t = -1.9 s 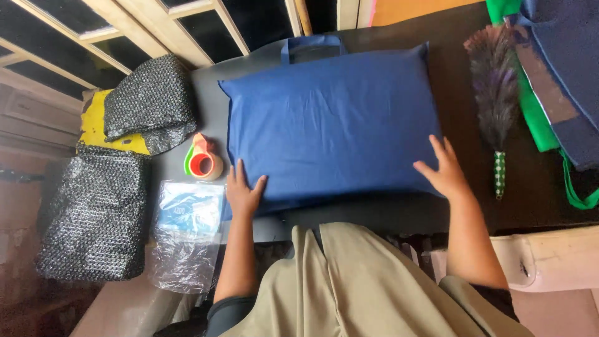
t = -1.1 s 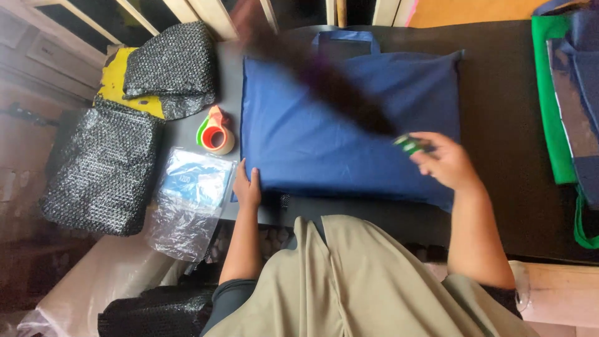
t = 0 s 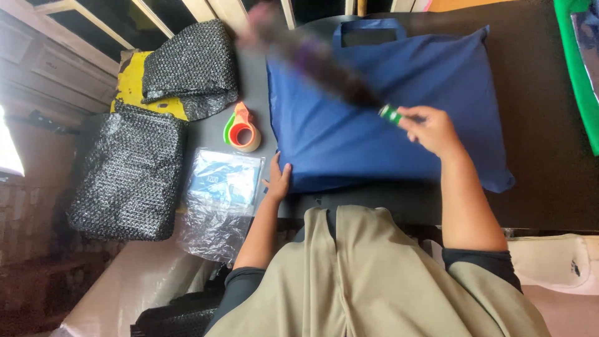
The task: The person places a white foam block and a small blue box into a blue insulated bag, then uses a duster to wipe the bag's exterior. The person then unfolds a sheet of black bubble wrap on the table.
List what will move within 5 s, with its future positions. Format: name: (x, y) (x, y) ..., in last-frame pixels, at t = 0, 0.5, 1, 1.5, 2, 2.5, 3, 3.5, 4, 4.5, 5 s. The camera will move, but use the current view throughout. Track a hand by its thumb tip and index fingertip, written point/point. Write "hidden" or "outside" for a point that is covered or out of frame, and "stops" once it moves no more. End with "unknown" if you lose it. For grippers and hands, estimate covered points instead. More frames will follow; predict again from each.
blue fabric bag: (386, 114) (386, 114) (386, 114) (386, 114) (386, 114) (386, 114) (386, 114) (386, 114) (386, 114) (395, 112) outside
feather duster: (329, 75) (374, 62) (449, 67) (448, 65) (449, 66) (461, 101) (428, 134) (433, 129) outside outside outside
left hand: (288, 162)/(278, 151) (287, 160)/(275, 151) (351, 152)/(336, 125) (348, 152)/(334, 127) (347, 153)/(333, 127) (346, 151)/(331, 127) (344, 153)/(331, 127) (343, 155)/(331, 128) (302, 149)/(284, 135) (301, 153)/(286, 154) (529, 173)/(506, 150)
right hand: (404, 121)/(403, 110) (423, 117)/(425, 108) (486, 126)/(488, 117) (495, 119)/(496, 110) (495, 126)/(497, 117) (522, 174)/(520, 165) (499, 198)/(498, 188) (501, 192)/(507, 182) outside (508, 159)/(505, 165) outside

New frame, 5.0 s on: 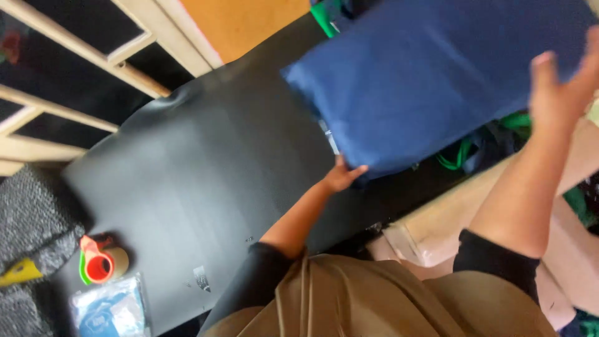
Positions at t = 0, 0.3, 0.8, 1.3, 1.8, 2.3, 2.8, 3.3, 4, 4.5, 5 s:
blue fabric bag: (449, 70) (440, 68) (372, 99) stops
black bubble wrap sheet: (36, 220) (36, 220) (36, 220) (36, 220) (24, 216) (149, 163) (145, 250) (223, 196) (207, 194) (202, 152) (174, 242)
left hand: (362, 169)/(345, 150) (341, 183)/(339, 175) (203, 271)/(208, 263) (46, 235)/(73, 234) (50, 206)/(46, 218) (163, 247)/(152, 231) (150, 256)/(116, 235) (153, 226)/(146, 224) (225, 249)/(206, 230) (228, 213)/(214, 196) (143, 266)/(119, 262)
right hand: (533, 61)/(569, 45) (390, 121)/(409, 94) (329, 153)/(357, 126) (230, 238)/(229, 209) (233, 236)/(232, 210) (185, 240)/(189, 197) (235, 213)/(221, 196) (297, 168)/(296, 164) (249, 196)/(271, 189) (138, 241)/(135, 200) (176, 269)/(172, 245)

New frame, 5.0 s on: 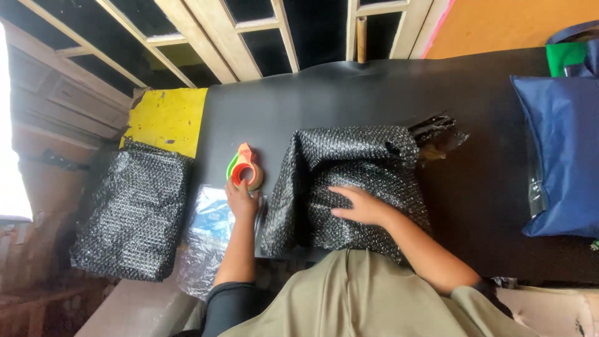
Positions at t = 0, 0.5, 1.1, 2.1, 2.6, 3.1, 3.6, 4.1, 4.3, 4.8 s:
black bubble wrap sheet: (346, 187) (362, 193) (362, 192) (296, 185) (302, 189) (316, 168) (355, 156) (365, 167) (359, 165) (330, 152)
left hand: (257, 193)/(245, 178) (304, 184)/(285, 168) (323, 181)/(314, 176) (145, 195)/(120, 183) (177, 166)/(171, 162) (87, 142)/(78, 127) (178, 181)/(185, 183) (198, 179)/(197, 173) (183, 174)/(177, 170) (125, 142)/(100, 137)
right hand: (333, 211)/(330, 189) (431, 204)/(434, 199) (382, 190)/(386, 183) (496, 240)/(507, 245) (418, 163)/(419, 162) (536, 119)/(526, 106) (394, 149)/(421, 133) (388, 178)/(417, 164) (394, 183)/(426, 170) (398, 180)/(421, 159)

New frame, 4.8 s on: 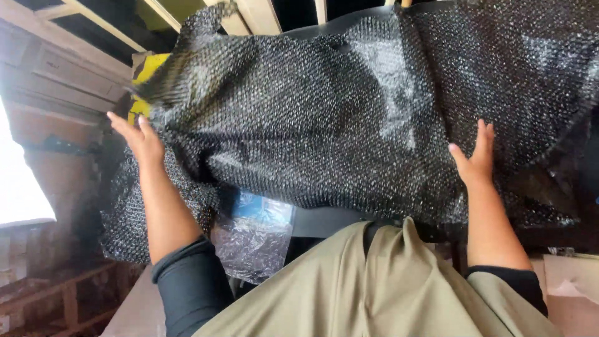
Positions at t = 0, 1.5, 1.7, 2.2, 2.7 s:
black bubble wrap sheet: (365, 117) (358, 132) (351, 134) (346, 128) (346, 128)
left hand: (139, 119)/(110, 115) (344, 220)/(328, 188) (329, 226)/(314, 191) (374, 197)/(363, 174) (501, 201)/(492, 162)
right hand: (452, 147)/(481, 121) (524, 184)/(534, 179) (583, 187)/(586, 185) outside outside

